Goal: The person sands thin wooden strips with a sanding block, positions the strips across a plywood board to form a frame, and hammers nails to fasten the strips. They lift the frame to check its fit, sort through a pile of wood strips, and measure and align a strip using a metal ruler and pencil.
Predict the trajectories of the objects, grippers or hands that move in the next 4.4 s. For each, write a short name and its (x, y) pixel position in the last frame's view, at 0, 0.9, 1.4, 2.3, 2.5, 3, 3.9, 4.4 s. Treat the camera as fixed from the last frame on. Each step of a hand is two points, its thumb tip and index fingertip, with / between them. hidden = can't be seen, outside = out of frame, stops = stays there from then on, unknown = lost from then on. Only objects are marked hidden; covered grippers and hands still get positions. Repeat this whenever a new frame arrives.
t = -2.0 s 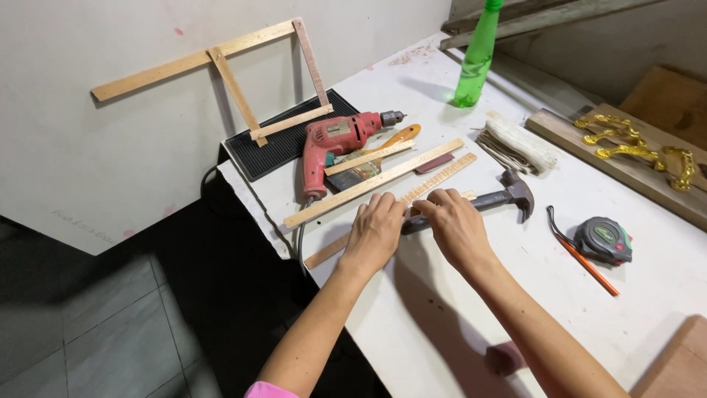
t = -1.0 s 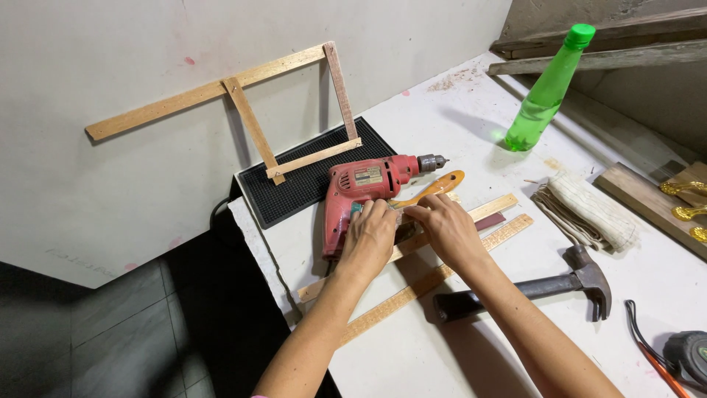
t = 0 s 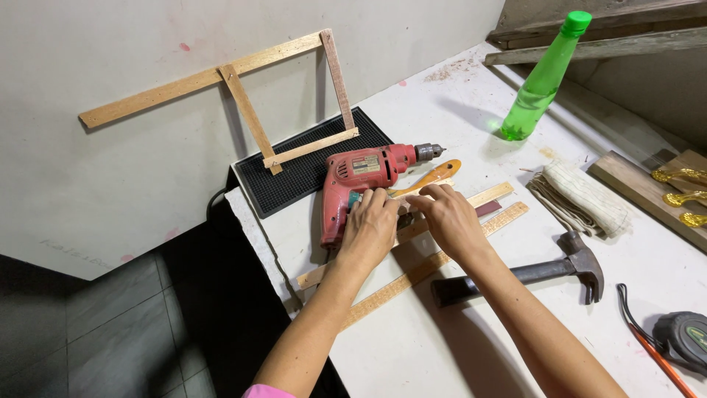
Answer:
long wooden strip with small holes: (408, 233) (406, 234) (430, 237) (673, 383) outside outside outside outside
short wooden strip: (402, 202) (392, 213) stops
left hand: (392, 213)/(393, 211) (397, 242)/(403, 235) (411, 249)/(421, 238) (623, 368)/(655, 371) outside outside outside outside
right hand: (426, 208)/(410, 198) (434, 235)/(419, 218) (458, 241)/(440, 228) outside/(704, 388) outside outside outside outside

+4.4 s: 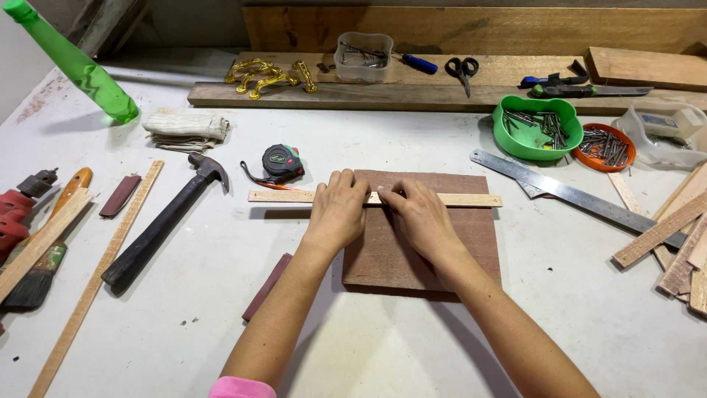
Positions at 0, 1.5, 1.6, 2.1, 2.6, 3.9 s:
left hand: (358, 202)/(364, 191) (354, 205)/(359, 191) (357, 207)/(361, 191) (382, 218)/(384, 204) (384, 245)/(383, 236) (495, 235)/(493, 229)
right hand: (396, 208)/(382, 191) (391, 214)/(377, 192) (391, 215)/(376, 191) (405, 226)/(399, 204) (398, 259)/(395, 235) (508, 251)/(507, 230)

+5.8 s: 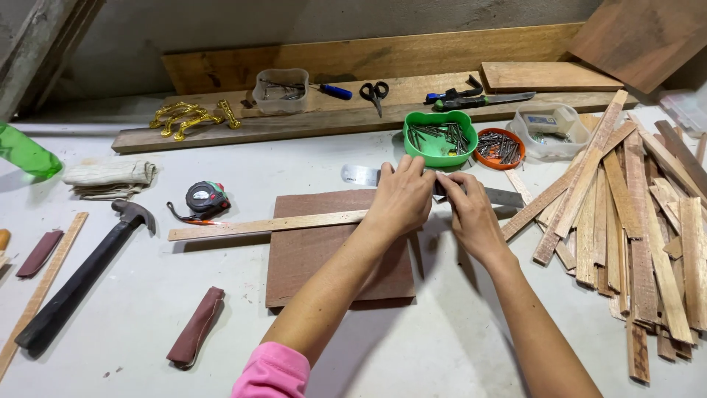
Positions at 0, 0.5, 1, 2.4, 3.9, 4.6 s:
metal ruler: (435, 186) (396, 217) (366, 258) stops
left hand: (425, 190)/(425, 185) (386, 230)/(388, 210) (354, 271)/(357, 246) (290, 278)/(289, 263) (148, 252)/(154, 245) (186, 207)/(189, 205)
right hand: (455, 201)/(441, 173) (418, 228)/(401, 201) (384, 269)/(364, 245) (305, 285)/(291, 259) (177, 252)/(161, 243) (211, 209)/(204, 207)

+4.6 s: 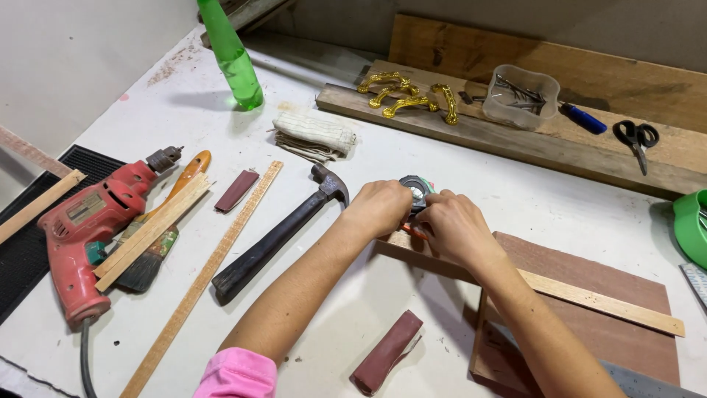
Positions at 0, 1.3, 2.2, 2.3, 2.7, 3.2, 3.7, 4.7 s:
metal ruler: (624, 381) (624, 381) (624, 381) (624, 381) (624, 381) (617, 391) (575, 352) (543, 321)
orange pencil: (415, 231) (513, 304) (615, 373) (615, 375) (610, 371) (605, 358) (567, 327) (536, 302)
left hand: (392, 214)/(395, 213) (498, 303)/(503, 301) outside/(592, 372) outside/(590, 372) outside/(585, 366) outside/(587, 365) (542, 346)/(557, 327) (525, 323)/(529, 298)
right hand: (428, 232)/(417, 225) (523, 313)/(531, 306) outside/(682, 367) outside/(668, 378) outside/(659, 373) outside/(640, 393) (608, 381)/(606, 353) (597, 358)/(577, 325)

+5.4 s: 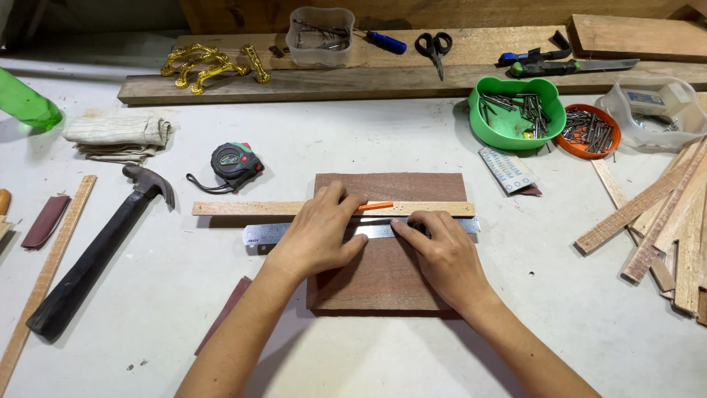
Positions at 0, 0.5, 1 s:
right hand: (411, 242)/(394, 222) (398, 259)/(400, 232) (390, 269)/(391, 235)

